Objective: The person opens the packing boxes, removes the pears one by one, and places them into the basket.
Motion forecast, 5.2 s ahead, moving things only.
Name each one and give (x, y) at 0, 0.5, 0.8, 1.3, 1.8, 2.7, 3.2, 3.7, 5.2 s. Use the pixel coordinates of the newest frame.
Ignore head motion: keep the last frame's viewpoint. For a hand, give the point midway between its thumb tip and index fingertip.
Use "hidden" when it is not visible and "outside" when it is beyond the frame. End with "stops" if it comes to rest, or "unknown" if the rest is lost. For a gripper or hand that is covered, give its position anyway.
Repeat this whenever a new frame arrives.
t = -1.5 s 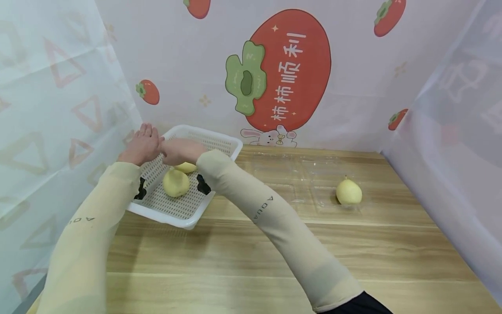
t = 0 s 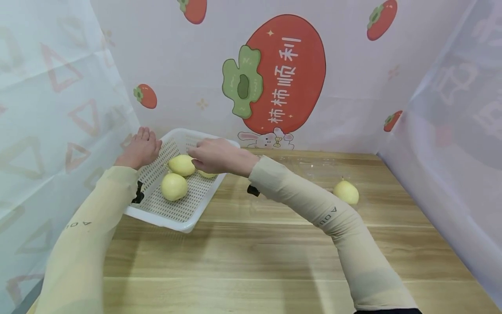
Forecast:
right hand: (194, 162) (212, 167) (224, 168) (252, 173) (277, 173) (313, 174) (321, 181) (329, 183) (326, 194)

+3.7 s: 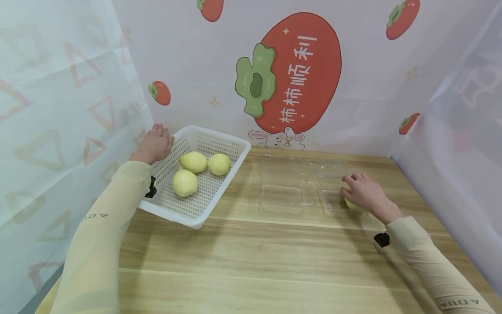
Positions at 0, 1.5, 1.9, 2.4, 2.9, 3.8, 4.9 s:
yellow pear: (354, 201) (357, 198) (355, 197) (354, 178) (333, 163) (284, 154) (239, 158)
right hand: (340, 185) (337, 196) (341, 191) (335, 173) (316, 160) (267, 148) (221, 150)

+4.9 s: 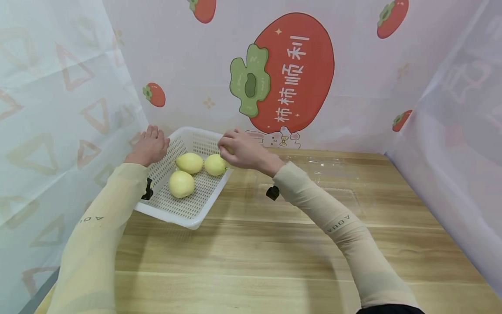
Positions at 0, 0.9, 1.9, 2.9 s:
yellow pear: (232, 157) (206, 169) (203, 181) (204, 186)
right hand: (216, 150) (188, 163) (186, 177) (190, 174)

